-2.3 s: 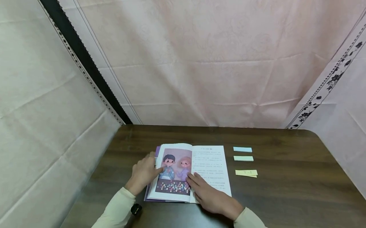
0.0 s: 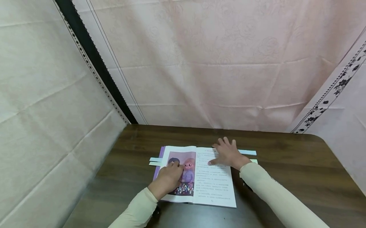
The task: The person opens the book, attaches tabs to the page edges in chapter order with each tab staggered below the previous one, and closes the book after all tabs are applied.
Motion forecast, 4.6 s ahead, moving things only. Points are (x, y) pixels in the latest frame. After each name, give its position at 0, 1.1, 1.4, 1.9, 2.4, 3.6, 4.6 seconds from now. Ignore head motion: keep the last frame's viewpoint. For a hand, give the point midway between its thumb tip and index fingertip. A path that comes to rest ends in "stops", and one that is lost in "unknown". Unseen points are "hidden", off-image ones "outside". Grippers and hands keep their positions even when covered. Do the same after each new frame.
left hand: (182, 177) (176, 166) (167, 158) (163, 170) (176, 176) (179, 180) (179, 180)
right hand: (209, 156) (191, 183) (190, 188) (190, 186) (190, 186) (198, 188) (243, 176)

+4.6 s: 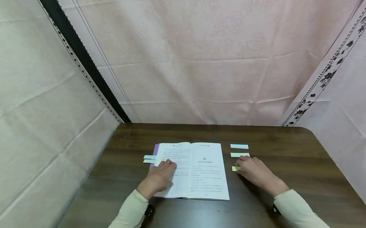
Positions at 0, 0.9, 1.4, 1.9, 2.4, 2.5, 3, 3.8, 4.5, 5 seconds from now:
yellow sticky tab with writing: (240, 168) (213, 173) (203, 176) (204, 176) (203, 175) (203, 176) (203, 176) (220, 165) (228, 171) (229, 171)
plain yellow sticky tab: (240, 170) (213, 175) (203, 178) (204, 177) (203, 176) (203, 177) (203, 177) (206, 176) stops
left hand: (174, 176) (187, 182) (191, 181) (194, 177) (193, 177) (193, 177) (195, 175) (198, 178) stops
right hand: (236, 170) (210, 174) (200, 178) (200, 179) (202, 178) (203, 177) (202, 176) (217, 168) (224, 173) (223, 173)

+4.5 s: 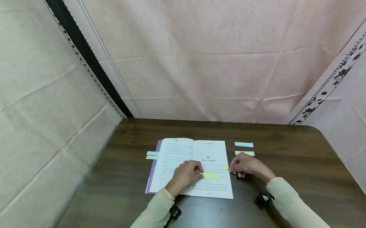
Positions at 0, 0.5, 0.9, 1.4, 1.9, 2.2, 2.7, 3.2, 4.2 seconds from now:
purple-covered book: (192, 167) (192, 167) (192, 167) (192, 167) (192, 167) (192, 167) (192, 167) (192, 168) (210, 166)
plain yellow sticky tab: (210, 175) (211, 175) (210, 176) (208, 177) (225, 179) (248, 185) (253, 187) stops
left hand: (202, 176) (202, 176) (201, 177) (201, 177) (190, 175) (173, 177) (159, 185) (151, 178) (213, 175)
right hand: (228, 172) (227, 172) (230, 170) (208, 178) (223, 181) (245, 186) (199, 191) (186, 193) (224, 176)

